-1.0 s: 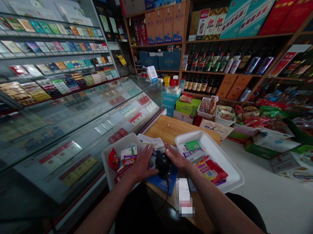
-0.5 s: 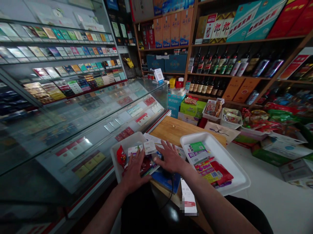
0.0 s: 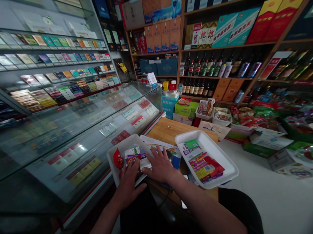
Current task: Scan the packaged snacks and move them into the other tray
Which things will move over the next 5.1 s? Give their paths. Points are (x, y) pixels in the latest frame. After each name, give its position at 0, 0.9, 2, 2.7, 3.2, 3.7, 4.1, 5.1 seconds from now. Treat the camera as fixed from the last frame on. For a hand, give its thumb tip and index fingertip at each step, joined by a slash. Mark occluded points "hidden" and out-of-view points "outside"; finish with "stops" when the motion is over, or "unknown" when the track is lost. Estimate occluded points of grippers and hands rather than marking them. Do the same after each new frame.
white, green and red snack packet: (194, 154) (194, 154) (195, 149) (194, 144) (180, 142) (168, 142) (166, 145) (134, 161)
left hand: (144, 182)/(139, 162) (190, 169)/(190, 151) (190, 155)/(190, 152) (184, 145)/(187, 141) (170, 141)/(174, 137) (157, 141)/(161, 135) (154, 143)/(159, 135) (122, 166)/(126, 158)
right hand: (142, 170)/(146, 154) (196, 148)/(197, 145) (204, 146)/(199, 144) (203, 143)/(201, 143) (192, 140)/(190, 138) (178, 137)/(175, 130) (176, 139)/(173, 131) (147, 154)/(141, 149)

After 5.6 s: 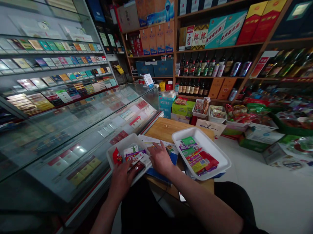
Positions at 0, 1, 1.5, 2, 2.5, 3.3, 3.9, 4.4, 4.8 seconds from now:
slim red snack packet: (195, 155) (195, 155) (196, 152) (195, 147) (185, 138) (165, 141) (163, 143) (155, 142) (139, 148)
left hand: (135, 168)/(134, 161) (191, 157)/(193, 154) (193, 155)/(191, 156) (188, 148)/(188, 150) (173, 140)/(176, 136) (155, 142)/(157, 138) (153, 144)/(155, 139) (143, 144)/(145, 139) (127, 151)/(130, 145)
right hand: (151, 158)/(147, 149) (203, 150)/(199, 147) (202, 148)/(201, 149) (205, 145)/(201, 144) (196, 138)/(194, 133) (177, 137)/(175, 134) (175, 138)/(173, 135) (166, 138)/(163, 135) (151, 143)/(148, 140)

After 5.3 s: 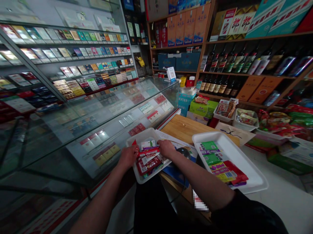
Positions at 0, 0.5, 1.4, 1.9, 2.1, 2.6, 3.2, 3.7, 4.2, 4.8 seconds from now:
green and white snack packet: (213, 158) (213, 158) (213, 158) (214, 157) (213, 157) (216, 152) (204, 142) (189, 142) (187, 143) (184, 142)
left hand: (137, 152)/(139, 148) (150, 150)/(151, 145) (207, 158)/(210, 157) (213, 159)/(215, 158) (211, 159)/(212, 158) (207, 152)/(210, 146) (195, 139)/(199, 135) (181, 139)/(184, 136) (177, 140)/(180, 137) (175, 140)/(177, 137)
right hand: (161, 147)/(158, 145) (166, 146)/(164, 143) (222, 153)/(219, 150) (225, 153)/(225, 153) (225, 151)/(224, 150) (230, 148)/(228, 148) (223, 141)/(220, 136) (207, 142)/(203, 138) (203, 141)/(199, 138) (200, 139)/(196, 136)

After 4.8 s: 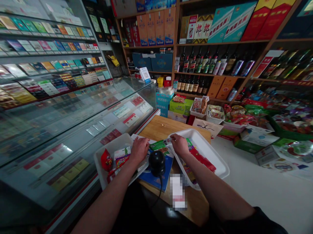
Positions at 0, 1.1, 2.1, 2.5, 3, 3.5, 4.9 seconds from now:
green and white snack packet: (160, 145) (122, 167) (120, 173) stops
yellow and purple snack packet: (194, 169) (194, 169) (194, 169) (194, 169) (195, 167) (195, 159) (150, 143)
left hand: (148, 145)/(151, 142) (103, 171)/(108, 165) (146, 172)/(148, 167) (180, 174)/(184, 171) (191, 176)/(196, 173) (189, 164)/(188, 153) (154, 162)/(141, 143)
right hand: (173, 140)/(170, 137) (135, 157)/(132, 154) (170, 164)/(168, 158) (202, 170)/(201, 163) (201, 163)/(200, 165) (207, 159)/(203, 159) (154, 160)/(160, 138)

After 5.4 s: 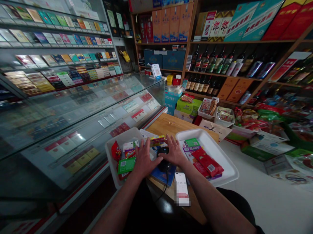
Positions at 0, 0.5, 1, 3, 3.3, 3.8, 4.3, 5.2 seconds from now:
yellow and purple snack packet: (157, 140) (152, 139) (132, 148) (129, 145) stops
slim purple snack packet: hidden hidden hidden hidden hidden hidden (201, 144) (180, 140)
left hand: (161, 156)/(149, 138) (155, 154)/(142, 137) (132, 157)/(118, 144) unknown
right hand: (159, 155)/(166, 135) (155, 153)/(161, 133) (133, 157)/(137, 137) (214, 157)/(210, 154) (204, 150)/(203, 147) (202, 143)/(201, 141) (206, 143)/(203, 140) (193, 137)/(191, 133)

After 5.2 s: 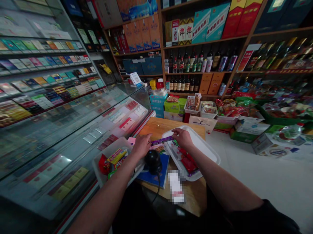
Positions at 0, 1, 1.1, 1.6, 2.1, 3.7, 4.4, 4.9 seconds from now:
slim purple snack packet: (162, 140) (152, 143) (147, 144) (127, 161) (123, 173) (125, 177) stops
wide red snack packet: (189, 161) (189, 161) (189, 161) (189, 161) (189, 161) (189, 161) (188, 154) (186, 143)
left hand: (151, 143)/(153, 135) (138, 145)/(142, 137) (135, 146)/(139, 138) (112, 167)/(116, 157) (107, 176)/(111, 167) (182, 152)/(186, 150) (186, 157)/(186, 157) (185, 149)/(181, 140)
right hand: (175, 136)/(172, 132) (162, 138)/(161, 134) (159, 139)/(157, 135) (138, 152)/(136, 150) (134, 161)/(132, 159) (195, 154)/(197, 149) (193, 153)/(193, 150) unknown

